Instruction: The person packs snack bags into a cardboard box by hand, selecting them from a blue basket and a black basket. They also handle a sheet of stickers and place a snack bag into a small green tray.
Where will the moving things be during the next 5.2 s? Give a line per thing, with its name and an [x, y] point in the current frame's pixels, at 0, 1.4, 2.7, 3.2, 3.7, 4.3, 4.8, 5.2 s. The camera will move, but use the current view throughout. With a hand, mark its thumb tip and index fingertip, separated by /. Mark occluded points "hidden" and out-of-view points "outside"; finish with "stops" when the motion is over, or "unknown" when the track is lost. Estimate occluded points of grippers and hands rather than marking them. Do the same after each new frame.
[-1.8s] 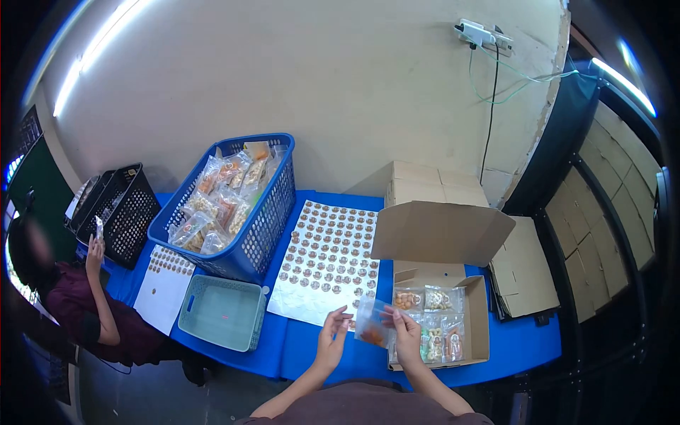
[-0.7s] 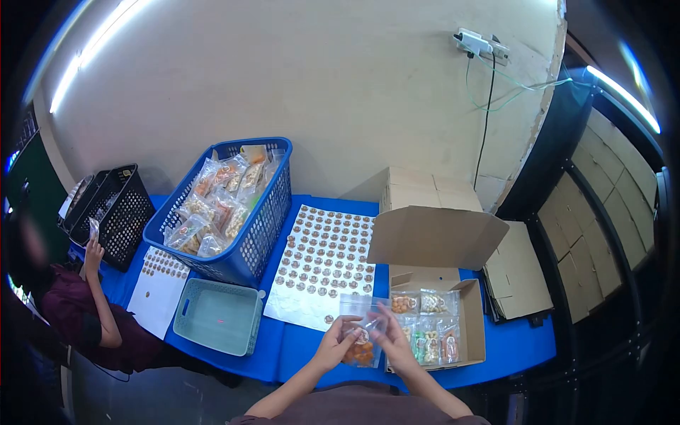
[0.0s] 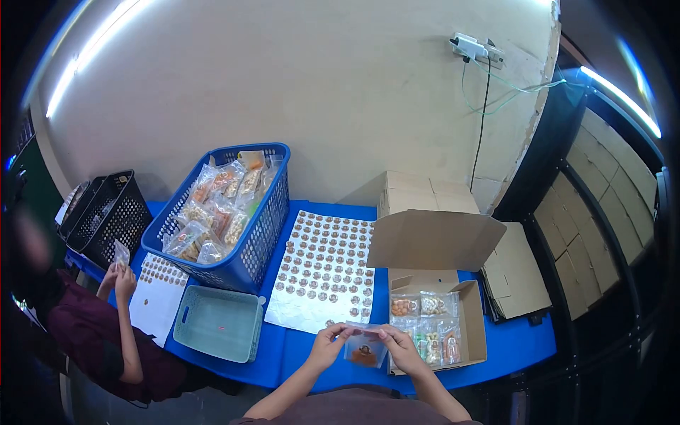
clear bag of orange snacks: [365, 346] [343, 355] [389, 336] [390, 344] [391, 333] [387, 343] [383, 328] [390, 354]
left hand: [354, 335]/[358, 332] [306, 369]/[303, 350] [384, 349]/[389, 342] [385, 347]/[387, 339] [366, 341]/[361, 325] [384, 343]/[390, 342] [394, 354]/[382, 326] [383, 348]/[389, 337]
right hand: [381, 333]/[368, 332] [361, 349]/[351, 348] [396, 347]/[393, 327] [405, 331]/[397, 332] [409, 330]/[397, 324] [394, 341]/[393, 330] [409, 335]/[396, 329] [395, 341]/[389, 330]

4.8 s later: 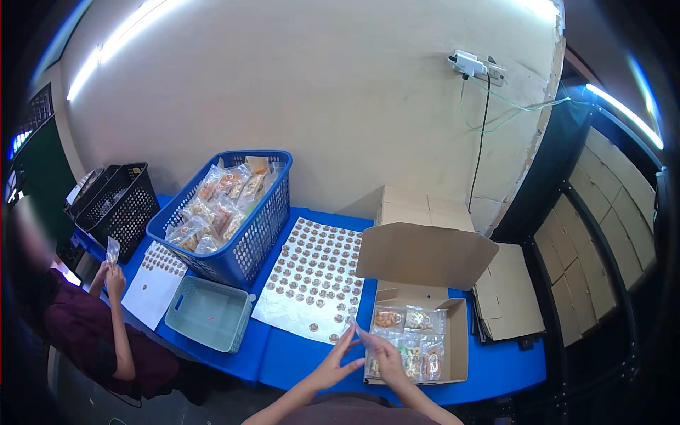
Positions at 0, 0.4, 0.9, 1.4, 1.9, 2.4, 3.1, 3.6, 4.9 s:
clear bag of orange snacks: [355, 331] [360, 358] [361, 344] [373, 350] [360, 329] [353, 352] [367, 345] [365, 355] [373, 353]
left hand: [362, 359]/[354, 330] [351, 351]/[360, 342] [351, 348]/[357, 347] [362, 354]/[366, 347] [344, 340]/[341, 324] [339, 336]/[355, 332] [366, 358]/[364, 344] [358, 350]/[365, 340] [355, 342]/[361, 333]
right hand: [379, 341]/[367, 334] [366, 346]/[362, 335] [378, 337]/[370, 329] [387, 332]/[382, 333] [377, 328]/[364, 323] [364, 334]/[362, 329] [362, 340]/[378, 319] [375, 342]/[364, 339] [387, 343]/[377, 338]

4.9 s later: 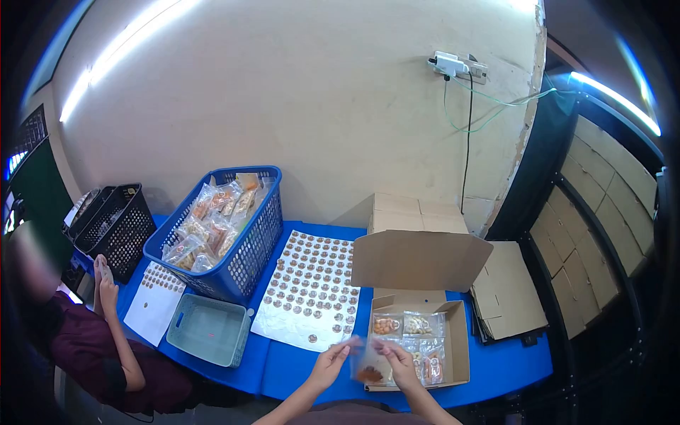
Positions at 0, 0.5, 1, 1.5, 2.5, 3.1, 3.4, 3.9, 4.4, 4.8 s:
clear bag of orange snacks: [369, 361] [358, 344] [363, 359] [353, 343] [354, 348] [364, 352] [363, 337] [346, 351] [345, 357] [338, 348]
left hand: [350, 351]/[356, 341] [374, 380]/[359, 340] [351, 356]/[355, 354] [367, 374]/[344, 338] [357, 366]/[345, 339] [346, 358]/[353, 352] [360, 366]/[350, 342] [337, 353]/[347, 350] [315, 340]/[320, 329] [346, 359]/[336, 333]
right hand: [382, 350]/[372, 346] [364, 366]/[364, 342] [373, 356]/[370, 355] [357, 364]/[352, 348] [357, 350]/[355, 335] [382, 339]/[376, 339] [393, 332]/[382, 328] [356, 349]/[362, 331] [373, 341]/[361, 341] [349, 352]/[344, 340]

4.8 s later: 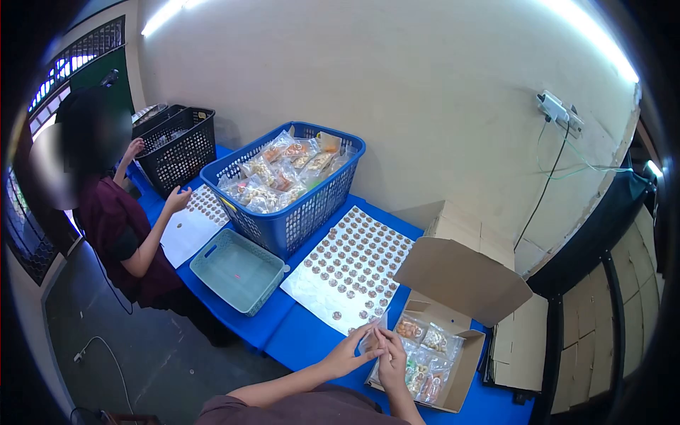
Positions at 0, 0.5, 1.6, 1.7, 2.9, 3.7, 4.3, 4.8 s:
clear bag of orange snacks: [373, 336] [403, 330] [415, 337] [451, 319] [392, 338] [382, 358] [378, 358] [410, 344]
left hand: [378, 349]/[376, 320] [369, 340]/[372, 317] [366, 330]/[372, 317] [366, 329]/[372, 317] [383, 349]/[388, 347] [378, 355]/[379, 356] [380, 348]/[386, 343] [391, 371]/[399, 337]
right hand: [382, 343]/[380, 330] [420, 332]/[408, 326] [439, 344]/[430, 360] [462, 337]/[448, 349] [392, 364]/[389, 372] [391, 360]/[387, 366] [401, 349]/[392, 351] [424, 349]/[410, 342]

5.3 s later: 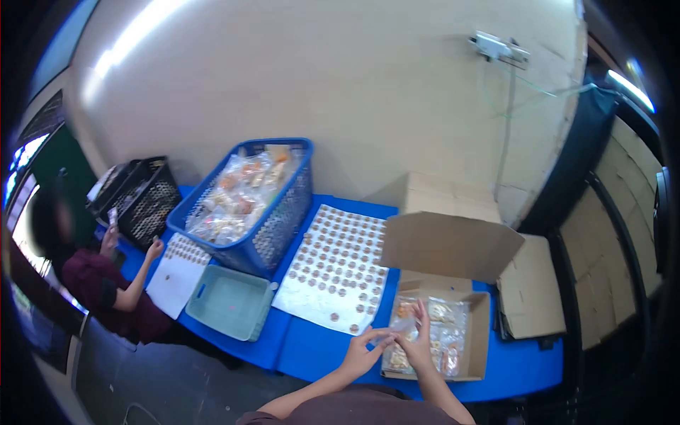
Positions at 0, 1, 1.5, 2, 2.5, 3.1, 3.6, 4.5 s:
clear bag of orange snacks: [405, 327] [366, 351] [466, 309] [482, 334] [468, 335] [461, 344] [462, 351] [462, 351]
left hand: [391, 342]/[393, 334] [367, 336]/[381, 330] [372, 340]/[370, 317] [368, 332]/[371, 318] [363, 332]/[371, 322] [347, 323]/[354, 315] [351, 325]/[361, 320] [349, 327]/[360, 325]
right hand: [400, 327]/[413, 311] [385, 332]/[386, 327] [475, 314]/[472, 315] [487, 338]/[487, 337] [476, 338]/[483, 329] [451, 355]/[458, 344] [438, 358]/[450, 350] [443, 358]/[450, 357]

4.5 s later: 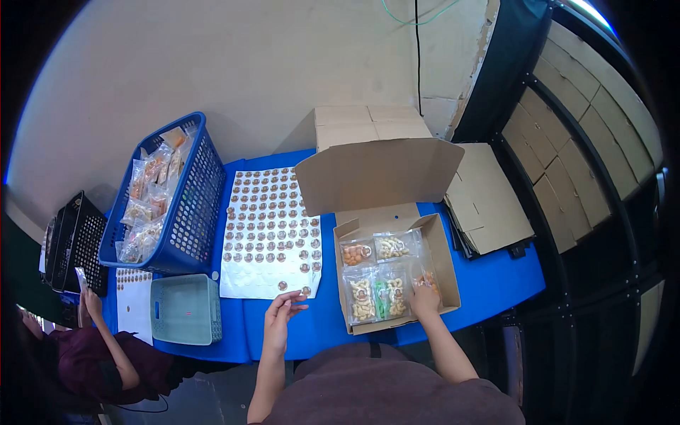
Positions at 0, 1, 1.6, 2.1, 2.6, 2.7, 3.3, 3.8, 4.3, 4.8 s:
clear bag of pale snacks: [361, 297] [361, 297] [359, 298] [361, 288] [371, 274] [401, 250] [363, 299] stops
right hand: [409, 294]/[417, 292] [377, 302]/[374, 290] [372, 299]/[376, 296] [372, 302]/[381, 290] [389, 285]/[389, 288] [406, 276]/[403, 278] [393, 294]/[398, 286] [376, 300]/[383, 289] [387, 295]/[397, 282] [413, 286]/[422, 273]

